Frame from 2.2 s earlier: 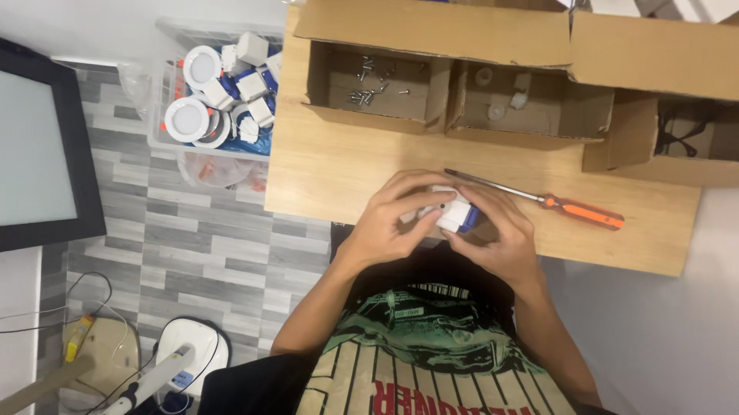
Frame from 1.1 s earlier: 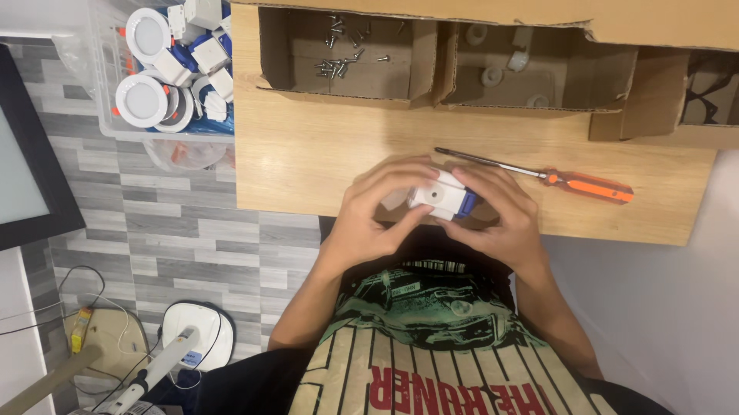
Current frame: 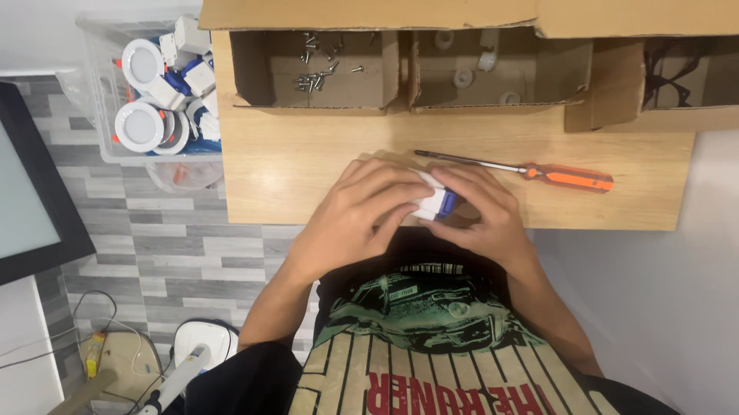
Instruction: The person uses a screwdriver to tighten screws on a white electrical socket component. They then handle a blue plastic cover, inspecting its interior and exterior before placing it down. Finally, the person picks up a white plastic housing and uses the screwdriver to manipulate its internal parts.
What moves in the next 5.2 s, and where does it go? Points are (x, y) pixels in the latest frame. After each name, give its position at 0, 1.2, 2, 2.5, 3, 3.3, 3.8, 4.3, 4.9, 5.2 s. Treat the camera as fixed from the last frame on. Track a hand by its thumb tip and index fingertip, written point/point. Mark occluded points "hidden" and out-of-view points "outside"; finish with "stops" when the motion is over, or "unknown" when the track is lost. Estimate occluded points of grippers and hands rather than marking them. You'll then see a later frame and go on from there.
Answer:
white and blue socket: (430, 199) (430, 202) (428, 202) (409, 176) stops
orange-handled screwdriver: (522, 171) (522, 171) (522, 171) (555, 181) (549, 204) (544, 207) stops
small white plastic cap: hidden (449, 108) (443, 81) stops
left hand: (417, 203)/(436, 193) (442, 129)/(468, 129) (443, 229)/(449, 202) (423, 193)/(423, 160) (428, 196)/(424, 161) (426, 195)/(424, 161) (425, 194)/(425, 161) (426, 195)/(424, 160) (427, 195)/(423, 160) (420, 198)/(423, 161)
right hand: (418, 215)/(432, 173) (419, 219)/(434, 172) (548, 189)/(577, 160) (605, 194)/(617, 187) (616, 211)/(616, 199) (608, 209)/(600, 201) (579, 224)/(593, 209) (591, 214)/(585, 203) (596, 204)/(579, 205) (584, 228)/(593, 210)

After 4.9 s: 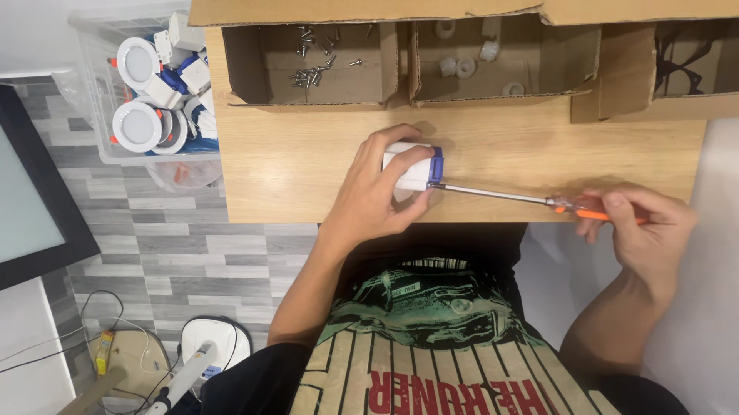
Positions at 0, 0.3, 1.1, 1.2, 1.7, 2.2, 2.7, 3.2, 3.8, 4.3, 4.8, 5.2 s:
orange-handled screwdriver: (548, 202) (551, 197) (550, 201) (550, 201) (551, 201) (554, 201) (555, 201) (557, 204) (582, 210) (600, 194) (593, 197) (565, 202)
left hand: (433, 187)/(429, 151) (426, 190)/(429, 151) (428, 187)/(425, 150) (427, 188)/(424, 150) (428, 186)/(424, 150) (427, 187)/(424, 150) (428, 185)/(423, 150) (430, 186)/(423, 151) (433, 190)/(420, 184) (386, 134)/(366, 131) (440, 200)/(429, 159) (444, 197)/(435, 168)
right hand: (608, 193)/(590, 194) (596, 218)/(606, 198) (622, 185)/(593, 184) (610, 187)/(594, 190) (622, 189)/(595, 190) (600, 232)/(613, 185) (595, 223)/(613, 197) (603, 221)/(610, 210) (636, 227)/(645, 220) (658, 226)/(664, 203) (671, 215)/(674, 198) (642, 210)/(639, 199)

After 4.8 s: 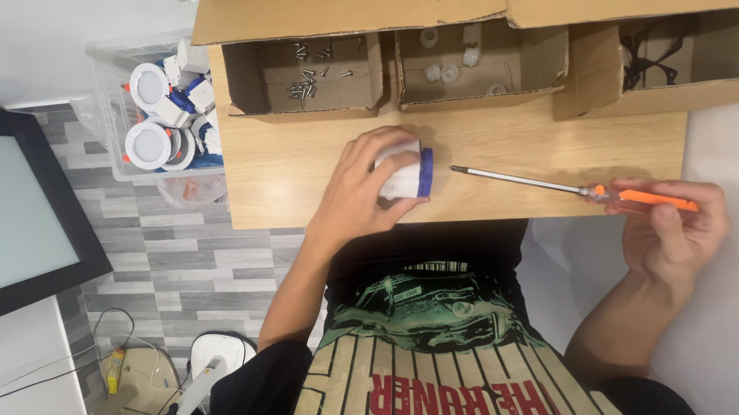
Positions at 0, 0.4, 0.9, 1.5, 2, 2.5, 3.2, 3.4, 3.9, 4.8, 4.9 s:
orange-handled screwdriver: (580, 190) (554, 196) (548, 195) (544, 197) (537, 198) (539, 195) (540, 198) (543, 198) (542, 201) (546, 198) (547, 198)
right hand: (661, 206)/(663, 190) (631, 202)/(628, 192) (622, 198)/(615, 186) (585, 216)/(596, 192) (596, 185)/(574, 185) (602, 211)/(588, 175) (599, 184)/(583, 186) (590, 197)/(593, 187) (594, 192)/(581, 189) (587, 203)/(593, 196) (583, 214)/(599, 199)

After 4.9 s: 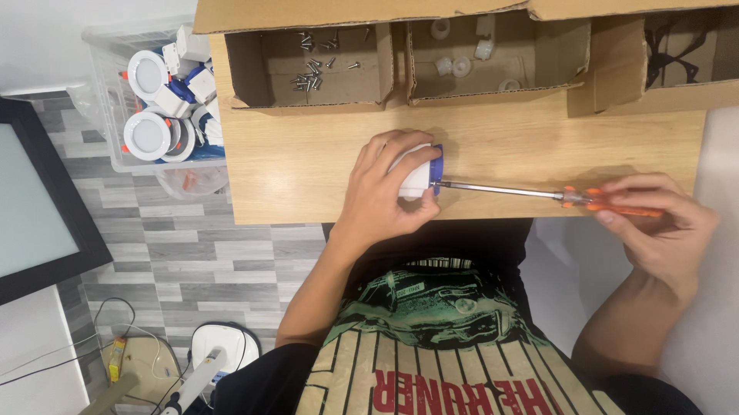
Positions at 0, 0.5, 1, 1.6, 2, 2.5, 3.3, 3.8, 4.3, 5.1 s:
orange-handled screwdriver: (557, 196) (556, 195) (553, 202) (571, 202) (586, 201) (596, 195) (586, 177) (565, 193) (557, 196) (551, 200)
small metal screw: (436, 183) (436, 184) (437, 184) (438, 182) (398, 137) (336, 66) hidden hidden hidden hidden
left hand: (430, 183)/(437, 153) (429, 184)/(436, 154) (431, 185)/(436, 155) (442, 181)/(441, 172) (430, 170)/(426, 168) (338, 74)/(317, 86) (447, 194)/(430, 147) (437, 180)/(432, 172) (431, 181)/(441, 171) (425, 183)/(444, 171)
right hand: (594, 213)/(611, 198) (600, 202)/(608, 189) (601, 202)/(603, 189) (620, 217)/(631, 205) (643, 223)/(655, 206) (650, 217)/(663, 205) (658, 196)/(665, 186) (641, 207)/(645, 195) (632, 205)/(625, 186) (588, 223)/(604, 205)

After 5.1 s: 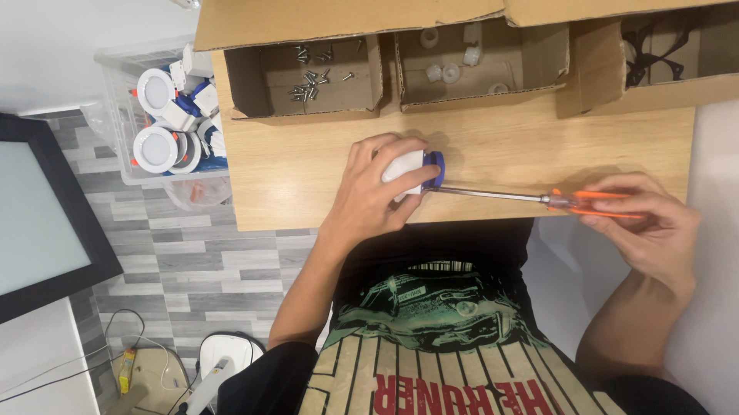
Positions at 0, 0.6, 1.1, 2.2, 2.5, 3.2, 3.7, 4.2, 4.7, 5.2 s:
orange-handled screwdriver: (544, 199) (542, 201) (540, 203) (542, 200) (543, 200) (544, 201) (543, 202) (544, 201) (548, 201) (559, 205)
right hand: (582, 221)/(596, 203) (581, 218)/(590, 205) (583, 207)/(582, 194) (619, 191)/(585, 184) (585, 204)/(590, 196) (584, 211)/(594, 197) (590, 202)/(586, 192) (602, 194)/(590, 190) (598, 194)/(586, 186) (604, 223)/(614, 206)

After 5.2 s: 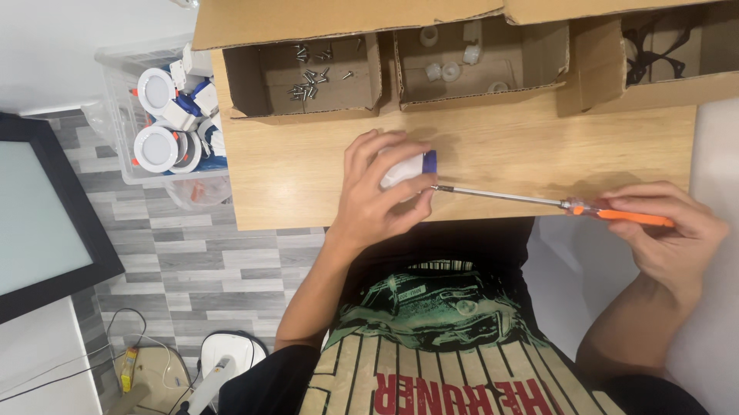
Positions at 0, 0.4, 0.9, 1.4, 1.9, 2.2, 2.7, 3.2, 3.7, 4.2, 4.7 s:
orange-handled screwdriver: (561, 204) (580, 201) (592, 190) (579, 187) (561, 200) (554, 201) (546, 209) stops
left hand: (431, 184)/(431, 182) (373, 142)/(363, 139) (387, 152)/(378, 148) (443, 198)/(424, 165) (437, 188)/(435, 171) (434, 189)/(434, 175) (425, 187)/(434, 177) (428, 189)/(435, 178) (429, 189)/(437, 178) (429, 189)/(441, 178) (438, 192)/(440, 179)
right hand: (606, 221)/(616, 205) (635, 219)/(643, 199) (649, 218)/(654, 195) (653, 208)/(648, 193) (637, 212)/(629, 198) (625, 211)/(617, 199) (600, 208)/(587, 198) (586, 228)/(597, 200) (584, 224)/(606, 198) (599, 207)/(596, 192) (605, 191)/(584, 188)

